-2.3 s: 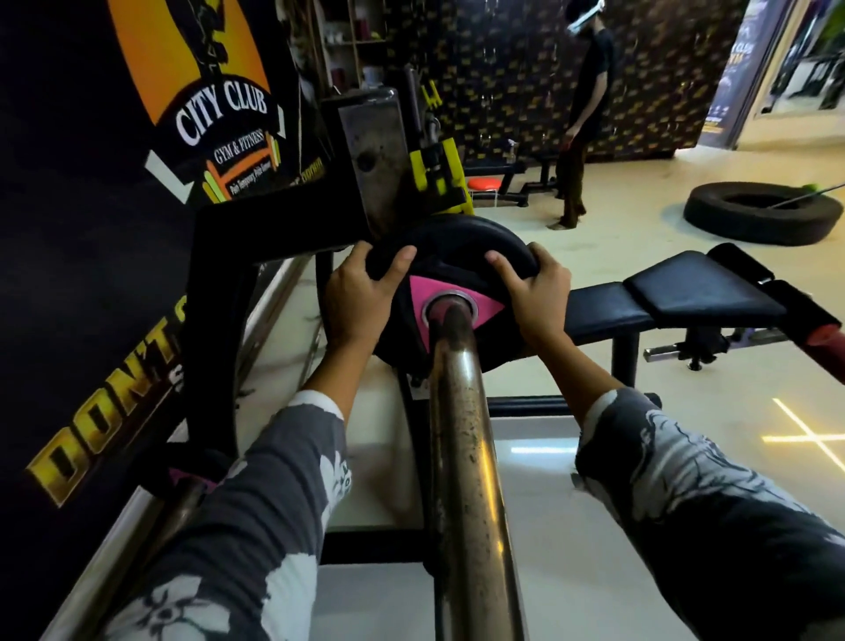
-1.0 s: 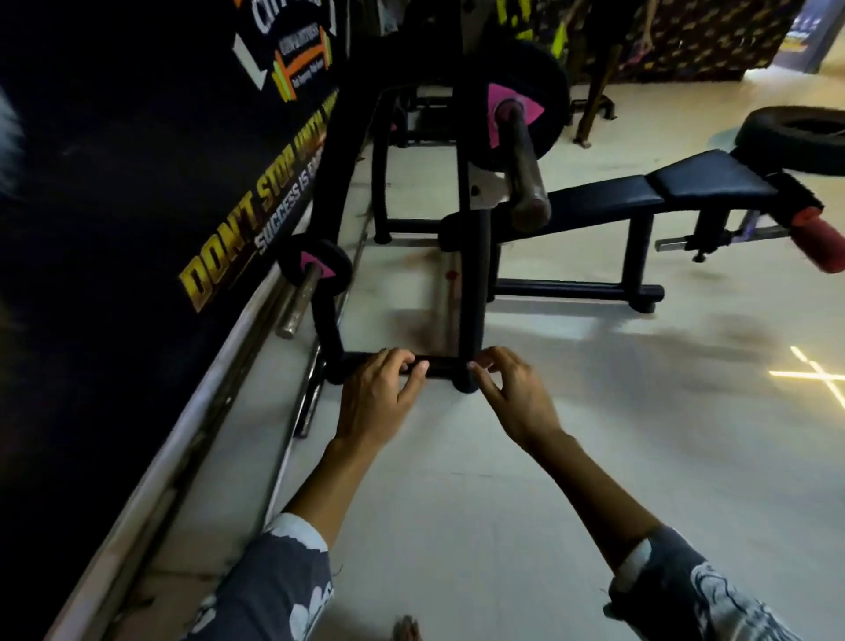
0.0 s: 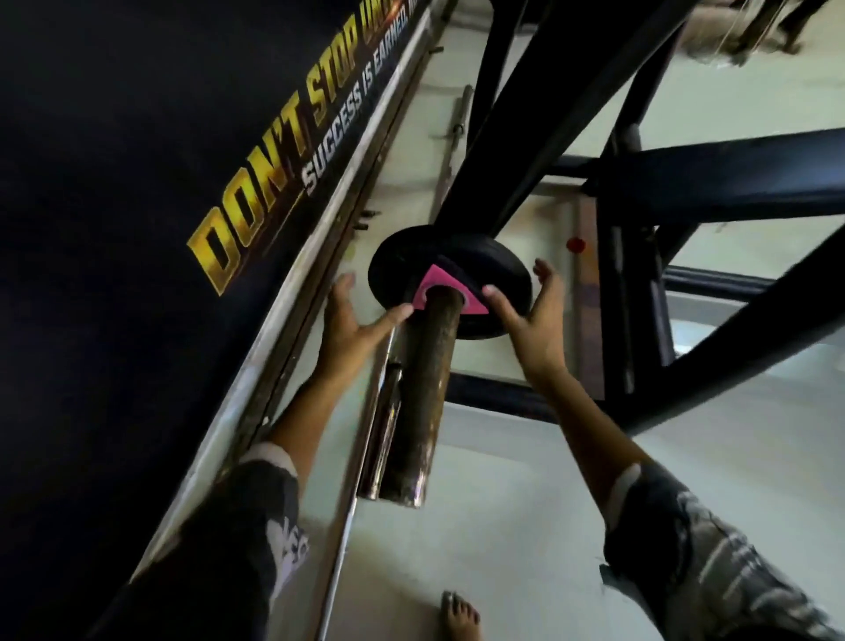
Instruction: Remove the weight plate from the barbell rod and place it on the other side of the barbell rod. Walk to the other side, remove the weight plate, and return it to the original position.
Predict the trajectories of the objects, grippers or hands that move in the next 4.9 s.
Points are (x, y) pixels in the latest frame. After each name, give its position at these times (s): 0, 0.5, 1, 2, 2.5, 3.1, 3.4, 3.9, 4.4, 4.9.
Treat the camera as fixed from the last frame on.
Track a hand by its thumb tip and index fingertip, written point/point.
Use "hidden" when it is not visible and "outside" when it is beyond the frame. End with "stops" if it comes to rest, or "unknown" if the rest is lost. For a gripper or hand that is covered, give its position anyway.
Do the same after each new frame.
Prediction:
black weight plate with pink triangle: (449, 284) (441, 329) outside hidden hidden hidden hidden hidden hidden hidden
left hand: (411, 311)/(359, 274) (421, 314)/(388, 303) outside unknown
right hand: (482, 290)/(526, 262) (474, 323)/(494, 322) outside unknown

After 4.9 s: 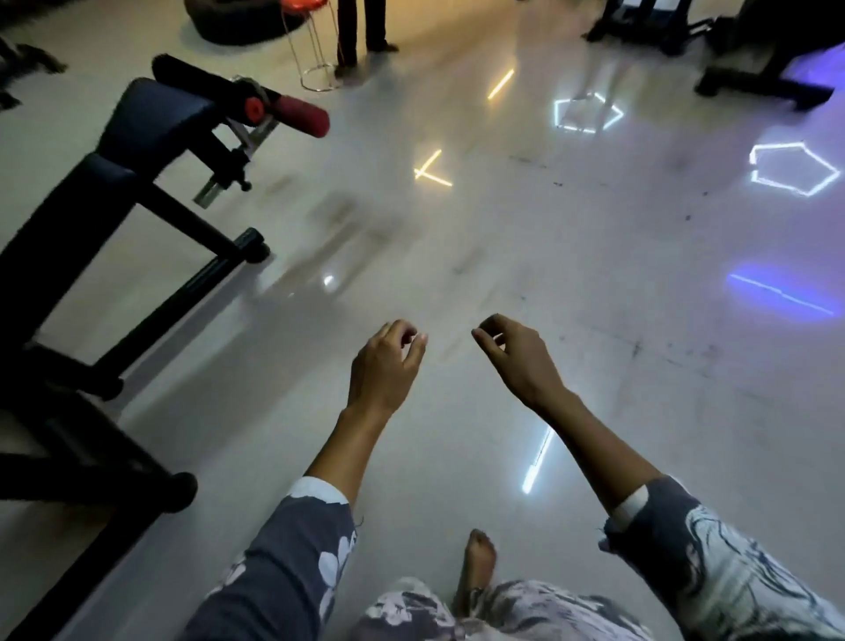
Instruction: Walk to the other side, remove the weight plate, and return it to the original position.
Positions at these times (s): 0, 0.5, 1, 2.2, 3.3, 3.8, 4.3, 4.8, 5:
left hand: (421, 336)/(414, 341) (427, 169)/(422, 175) (420, 64)/(416, 70) outside outside outside outside outside outside
right hand: (474, 329)/(478, 339) (448, 162)/(451, 173) (437, 61)/(441, 70) outside outside outside outside outside outside

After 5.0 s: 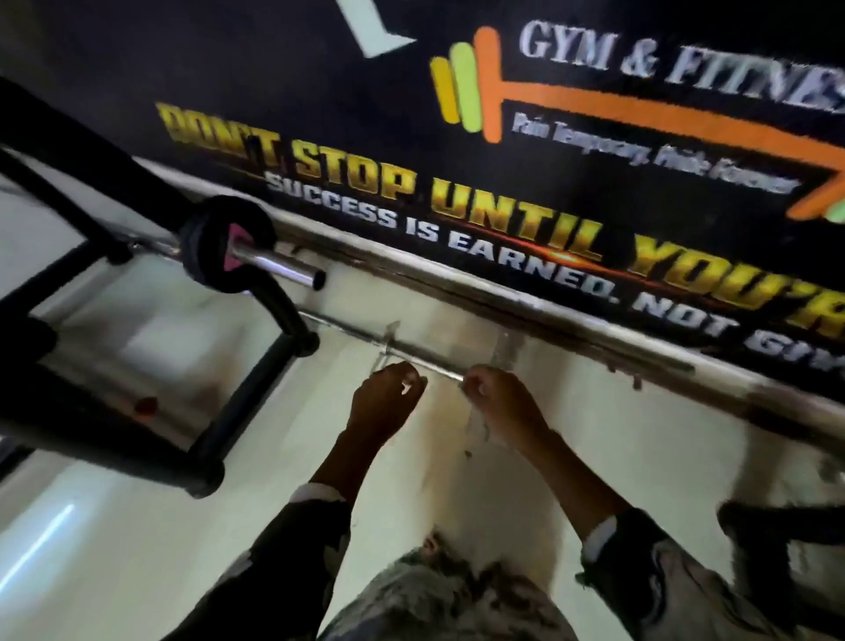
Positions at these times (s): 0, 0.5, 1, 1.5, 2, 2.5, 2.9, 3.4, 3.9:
black weight plate with pink triangle: (235, 246) (235, 246) (233, 245) (247, 248) (287, 266) (383, 289) (359, 449) outside outside
left hand: (425, 377)/(417, 385) (287, 274)/(281, 281) (227, 251)/(186, 262) (238, 244)/(203, 259) (274, 255)/(258, 263) (365, 278)/(350, 282) (346, 503)/(341, 516) unknown
right hand: (462, 382)/(463, 386) (322, 255)/(326, 259) (243, 222)/(251, 204) (260, 223)/(263, 216) (295, 239)/(297, 232) (389, 238)/(398, 240) (391, 358)/(395, 337) unknown

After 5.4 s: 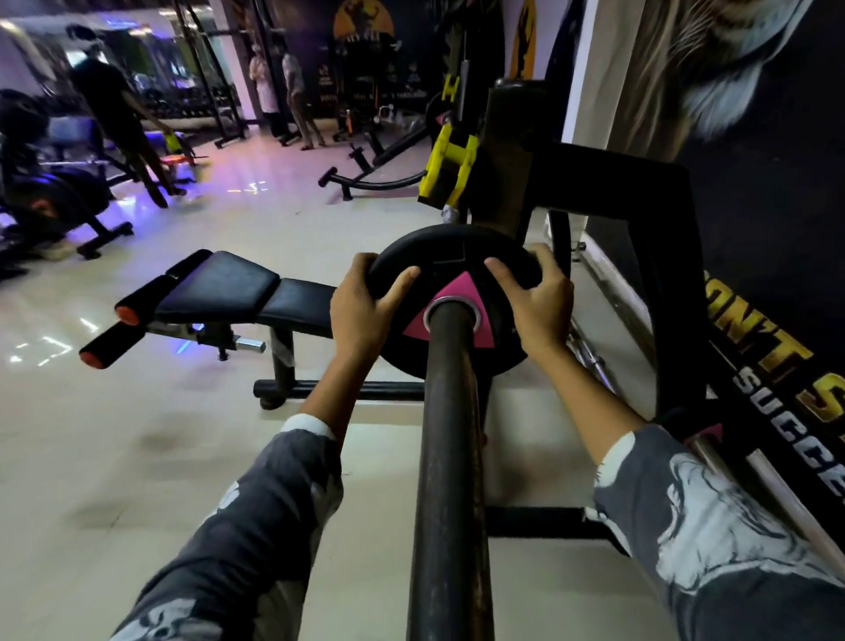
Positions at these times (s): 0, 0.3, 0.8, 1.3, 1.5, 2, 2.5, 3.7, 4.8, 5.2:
black weight plate with pink triangle: (706, 436) (706, 436) (706, 436) (706, 436) (706, 436) (706, 436) (703, 434) outside outside outside
left hand: (415, 267)/(388, 270) (416, 329)/(388, 297) outside outside outside (780, 544)/(756, 541) (703, 430)/(671, 414) outside outside outside/(335, 625)
right hand: (488, 259)/(510, 263) (476, 332)/(497, 302) outside outside outside outside (733, 435)/(746, 421) outside outside outside

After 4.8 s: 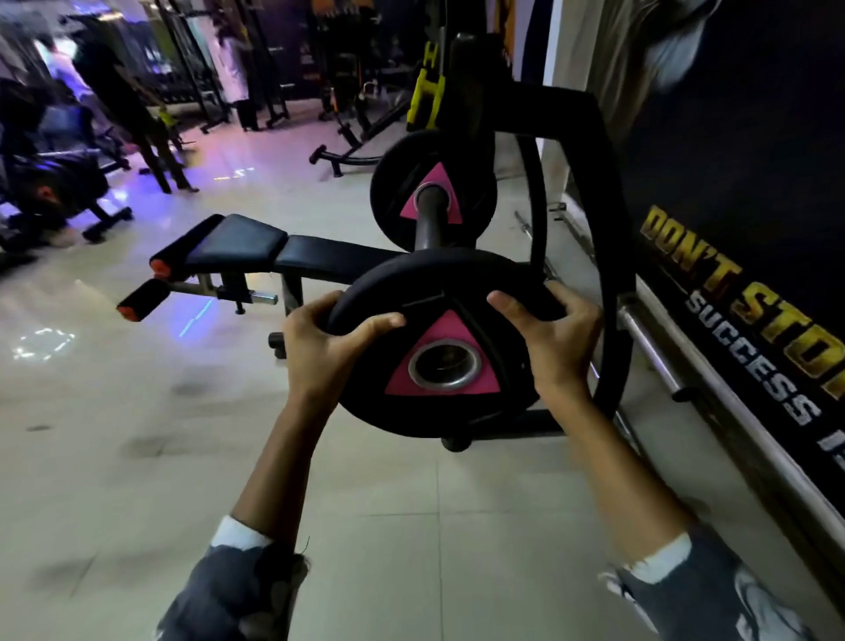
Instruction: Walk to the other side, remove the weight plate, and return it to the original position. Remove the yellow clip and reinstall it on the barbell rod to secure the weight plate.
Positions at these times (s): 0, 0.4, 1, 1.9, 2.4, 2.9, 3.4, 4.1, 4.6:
black weight plate with pink triangle: (444, 352) (432, 317) (431, 217) (433, 209) stops
yellow barbell clip: (428, 99) (428, 99) (428, 99) (428, 99) (425, 97) (382, 80) (424, 147) (432, 337) (436, 364)
left hand: (400, 313)/(382, 307) (393, 277)/(379, 274) (403, 185)/(373, 158) (402, 118)/(401, 113) (428, 114)/(423, 93) (372, 116)/(390, 48) (395, 144)/(412, 157) (402, 344)/(403, 342) (407, 378)/(407, 341)
right hand: (492, 286)/(514, 310) (469, 259)/(494, 286) (455, 174)/(486, 153) (442, 95)/(439, 102) (411, 130)/(433, 139) (394, 51)/(394, 81) (435, 125)/(435, 134) (462, 338)/(453, 330) (462, 370)/(463, 344)

